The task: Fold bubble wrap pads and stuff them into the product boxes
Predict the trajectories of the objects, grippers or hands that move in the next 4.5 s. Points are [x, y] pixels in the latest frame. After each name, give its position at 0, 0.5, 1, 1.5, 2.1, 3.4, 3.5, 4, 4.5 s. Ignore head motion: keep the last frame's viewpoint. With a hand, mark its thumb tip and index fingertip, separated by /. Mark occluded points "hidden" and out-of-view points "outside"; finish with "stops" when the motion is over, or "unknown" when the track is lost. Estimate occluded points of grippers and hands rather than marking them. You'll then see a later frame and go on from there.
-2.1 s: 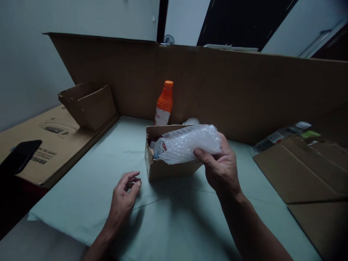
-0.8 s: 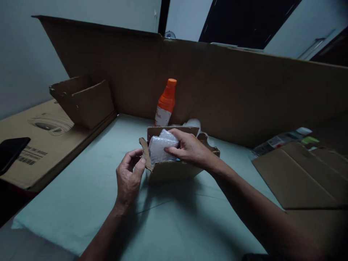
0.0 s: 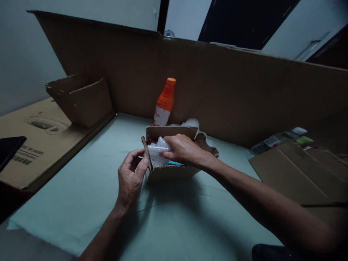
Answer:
small cardboard box with white and blue packets: [175, 157] [175, 160] [181, 164] [183, 165] [184, 165] [182, 158] [183, 159] [163, 192] [177, 213]
folded bubble wrap pad: [159, 152] [158, 150] [158, 150] [157, 152] [157, 152] [166, 152] stops
left hand: [147, 156]/[145, 150] [148, 158]/[145, 152] [150, 160]/[147, 154] [152, 161]/[148, 155] [153, 164]/[149, 158] [157, 170]/[147, 152] [159, 171]/[149, 153] [121, 211]/[117, 180] [126, 230]/[118, 194]
right hand: [163, 153]/[165, 149] [162, 155]/[166, 150] [165, 158]/[163, 153] [165, 159]/[159, 156] [164, 163]/[159, 156] [201, 162]/[193, 144] [202, 169]/[196, 145] [177, 208]/[193, 161] [195, 234]/[223, 193]

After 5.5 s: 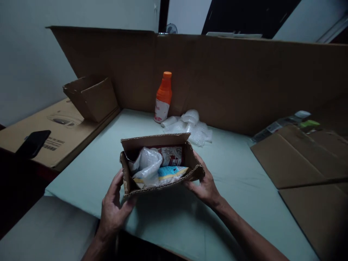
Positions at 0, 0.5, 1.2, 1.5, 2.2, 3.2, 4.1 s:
small cardboard box with white and blue packets: [160, 167] [153, 158] [153, 156] [154, 156] [154, 157] [154, 160] [154, 156]
folded bubble wrap pad: [147, 166] [147, 166] [137, 158] [142, 156] [142, 161] [145, 159] [152, 160]
left hand: [134, 190]/[124, 170] [128, 187]/[127, 171] [129, 180]/[127, 167] [128, 179]/[126, 166] [128, 179]/[125, 167] [128, 180]/[126, 166] [134, 176]/[127, 161]
right hand: [180, 179]/[190, 149] [162, 154]/[156, 139] [141, 161]/[143, 163] [153, 157]/[142, 153] [146, 163]/[148, 155] [154, 164]/[150, 166] [181, 168]/[180, 157]

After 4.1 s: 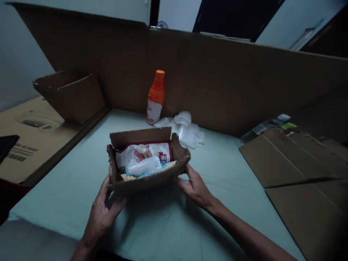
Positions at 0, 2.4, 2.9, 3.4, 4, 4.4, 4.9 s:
small cardboard box with white and blue packets: [147, 163] [58, 124] stops
small cardboard box with red snack bags: [275, 156] [275, 156] [275, 156] [283, 158] [188, 179] [177, 177] [172, 178]
left hand: [124, 188]/[116, 169] [111, 195]/[112, 183] unknown
right hand: [177, 175]/[175, 162] [115, 184]/[112, 181] [240, 164]/[240, 159] [281, 148]/[282, 152] [251, 176]/[242, 172] [206, 204]/[201, 182] [207, 203]/[200, 188]

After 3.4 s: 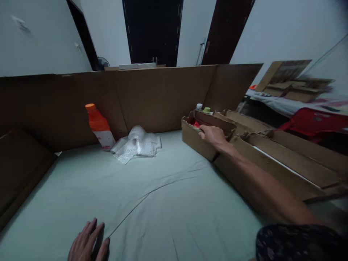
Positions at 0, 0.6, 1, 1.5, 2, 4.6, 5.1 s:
small cardboard box with red snack bags: [206, 135] [123, 195] [126, 195] [123, 199] hidden hidden [124, 204]
right hand: [194, 131]/[196, 134] [165, 166]/[163, 165] [162, 204]/[155, 186] [163, 203]/[155, 192] [133, 184]/[136, 189] [153, 160]/[149, 159] [163, 211]/[152, 201]

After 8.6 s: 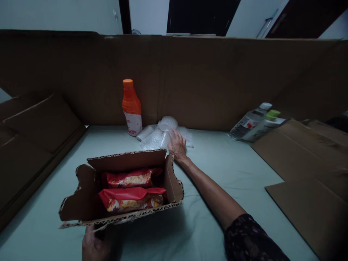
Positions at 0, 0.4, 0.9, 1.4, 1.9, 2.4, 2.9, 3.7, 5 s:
small cardboard box with red snack bags: [126, 190] [128, 189] [129, 186] [130, 185] [115, 171] stops
long bubble wrap strip: [169, 125] [175, 133] [180, 150] [180, 153] [190, 193] [178, 258] [153, 235] [140, 214] [137, 235]
left hand: [108, 221]/[104, 217] [110, 219]/[106, 216] [113, 219]/[105, 207] [113, 219]/[105, 208] outside/[80, 243] outside/[135, 238] [102, 259]/[106, 252] [122, 254]/[124, 256] outside
right hand: [170, 144]/[168, 134] [178, 145]/[182, 131] [183, 172]/[183, 158] [170, 198]/[166, 183] [185, 252]/[186, 235] outside [163, 235]/[160, 246] [166, 181]/[161, 174] [180, 189]/[177, 186]

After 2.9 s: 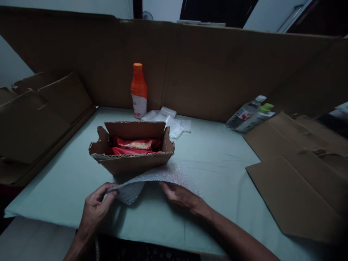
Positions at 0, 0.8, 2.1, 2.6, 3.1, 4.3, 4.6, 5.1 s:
long bubble wrap strip: [152, 179] [143, 166] [140, 176] [160, 193] [171, 172] [171, 170] [174, 174] [173, 174]
left hand: [116, 190]/[117, 189] [128, 191]/[129, 195] [114, 194]/[113, 197] [140, 227]/[145, 215] [162, 177]/[159, 171] [153, 199]/[160, 188] [157, 198]/[162, 193] [158, 195]/[162, 186]
right hand: [159, 183]/[156, 190] [165, 150]/[161, 145] [175, 157]/[173, 155] [168, 155]/[165, 147] [188, 201]/[183, 184] [171, 198]/[166, 191] [171, 196]/[168, 192] [176, 198]/[172, 193]

